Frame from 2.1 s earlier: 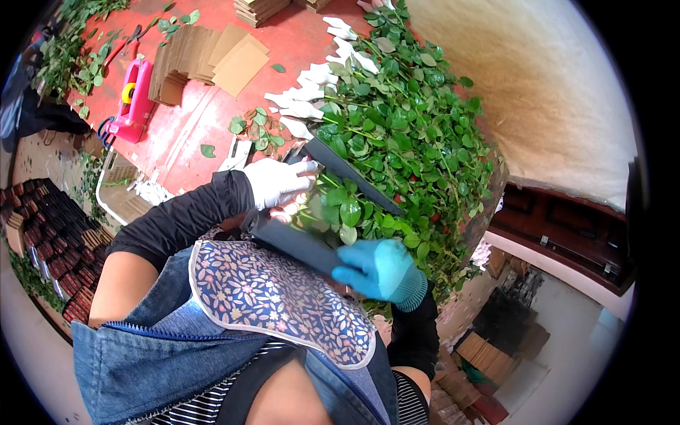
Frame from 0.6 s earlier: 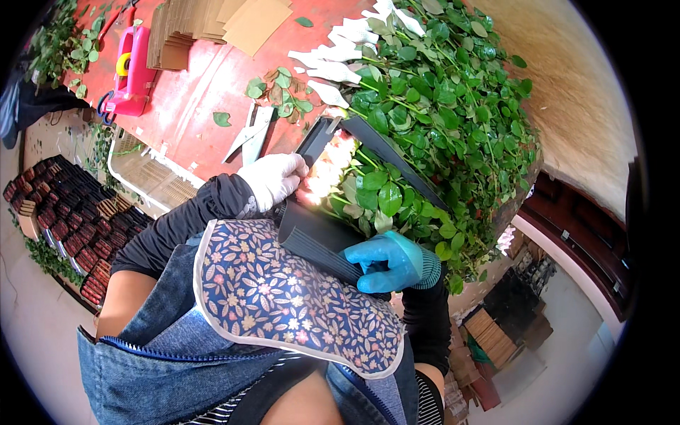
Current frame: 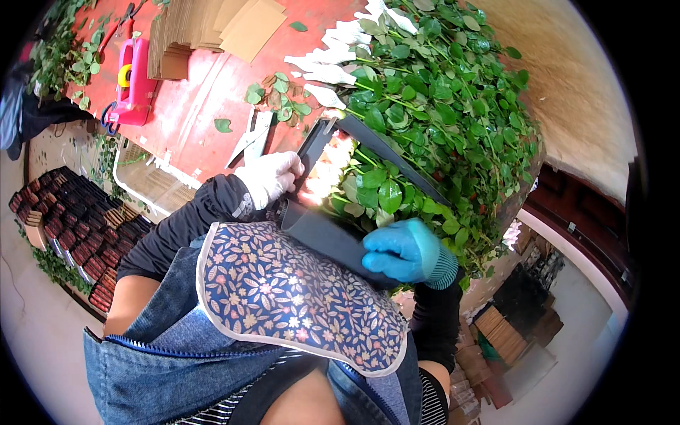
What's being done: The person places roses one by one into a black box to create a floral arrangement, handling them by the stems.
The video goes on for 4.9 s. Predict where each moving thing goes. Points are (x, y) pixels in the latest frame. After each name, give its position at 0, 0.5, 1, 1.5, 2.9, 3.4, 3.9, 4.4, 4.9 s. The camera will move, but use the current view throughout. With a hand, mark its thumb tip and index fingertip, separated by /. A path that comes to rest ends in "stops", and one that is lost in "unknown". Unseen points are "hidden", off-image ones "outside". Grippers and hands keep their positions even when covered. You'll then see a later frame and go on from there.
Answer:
black corrugated wrapping sheet: (331, 240) (369, 173) (349, 189) (350, 187) (388, 198) stops
brown cardboard card: (253, 28) (253, 28) (253, 28) (253, 28) (345, 187) (353, 164) (344, 175) (345, 174) (347, 185)
left hand: (287, 177)/(296, 174) (320, 196)/(335, 189) (323, 190)/(338, 178) (330, 182)/(340, 166) (317, 173)/(324, 155) (343, 172)/(330, 160) (322, 167)/(320, 149) (323, 187)/(333, 163) (321, 181)/(326, 161)
right hand: (371, 258)/(370, 244) (400, 178)/(410, 179) (353, 196)/(359, 162) (341, 205)/(354, 165) (352, 201)/(359, 177) (342, 207)/(352, 158) (341, 210)/(352, 163) (336, 217)/(350, 182) (467, 0)/outside

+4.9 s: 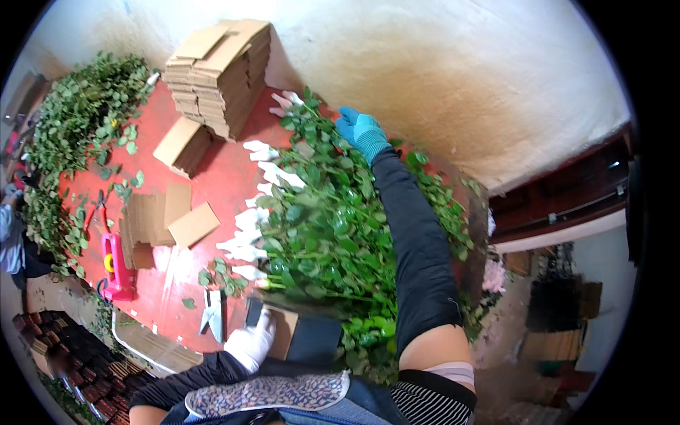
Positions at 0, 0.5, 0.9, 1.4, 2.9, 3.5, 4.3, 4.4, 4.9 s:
bunch of white-netted roses: (356, 143) (340, 141) (352, 118) (308, 224) hidden hidden hidden hidden hidden
long-stemmed rose with white net: hidden hidden hidden hidden (310, 192) (305, 318) (326, 367) stops
long-stemmed rose with white net: hidden hidden hidden hidden hidden hidden (297, 217) (297, 217) (353, 150)
left hand: (270, 332)/(270, 316) (263, 348)/(265, 324) (260, 347)/(259, 319) (277, 328)/(272, 313) (266, 343)/(276, 318) (269, 342)/(276, 319) (267, 352)/(277, 321) (265, 350)/(277, 321) (269, 355)/(281, 321)
right hand: (335, 124)/(342, 113) (324, 135)/(328, 123) (355, 135)/(349, 113) (310, 243)/(298, 219) (326, 202)/(326, 196) (374, 321)/(355, 309) (361, 336)/(360, 319) (338, 260)/(337, 238) (382, 195)/(373, 176)

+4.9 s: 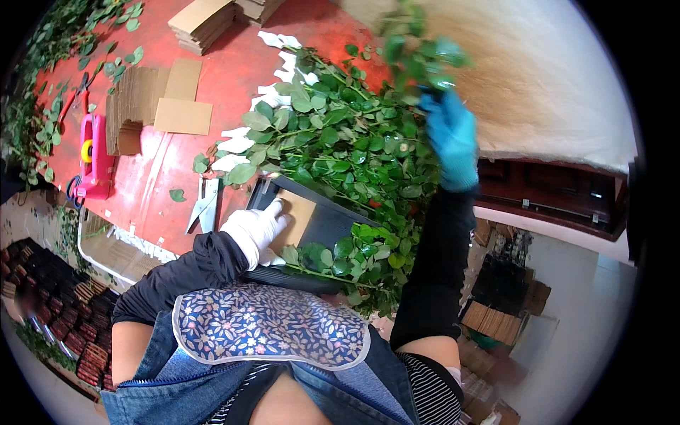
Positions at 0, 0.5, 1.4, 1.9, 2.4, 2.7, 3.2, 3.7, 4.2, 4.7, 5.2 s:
long-stemmed rose with white net: (420, 58) (358, 262) (349, 258) (349, 258) (349, 258) (349, 258) (349, 258) (349, 258) (349, 258) hidden hidden
small bunch of white-netted roses: (324, 130) (324, 130) (324, 130) (317, 116) (417, 50) (447, 53) (378, 24) (384, 96) (371, 200) (336, 244) (338, 241)
left hand: (269, 257)/(285, 218) (267, 253)/(290, 198) (273, 256)/(275, 246) (274, 255)/(275, 248) (283, 260)/(272, 248) (281, 259)/(275, 245) (278, 258)/(274, 247) (280, 258)/(278, 244) (268, 247)/(268, 237) (267, 256)/(274, 236) (267, 255)/(274, 233)
right hand: (429, 107)/(425, 88) (399, 279)/(393, 269) (387, 203)/(384, 184) (359, 122)/(352, 105) (441, 99)/(444, 85) (444, 85)/(453, 57) (408, 55)/(414, 27) (404, 108)/(412, 103) (412, 235)/(412, 216) (359, 263)/(364, 245) (314, 253)/(318, 227)

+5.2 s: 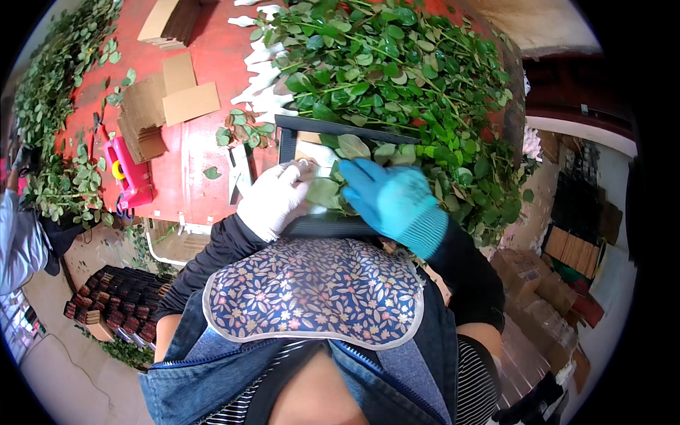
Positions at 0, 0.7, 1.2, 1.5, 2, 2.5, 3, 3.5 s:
small bunch of white-netted roses: (382, 175) (387, 165) (385, 180) (385, 191) (380, 186) stops
leafy roses with white nets: hidden (348, 22) (348, 22) (348, 22) (356, 25) (372, 13) (346, 29) (372, 19)
left hand: (309, 207)/(310, 182) (313, 199)/(322, 183) (311, 209)/(321, 187) (303, 218)/(314, 196) (309, 223)/(317, 199) (306, 223)/(316, 200) (305, 226)/(312, 204) (302, 222)/(308, 202)
right hand: (356, 194)/(354, 164) (339, 160)/(329, 133) (333, 174)/(323, 152) (336, 198)/(325, 165) (367, 44)/(366, 40) (388, 67)/(385, 60) (353, 41)/(350, 32) (405, 36)/(393, 16)

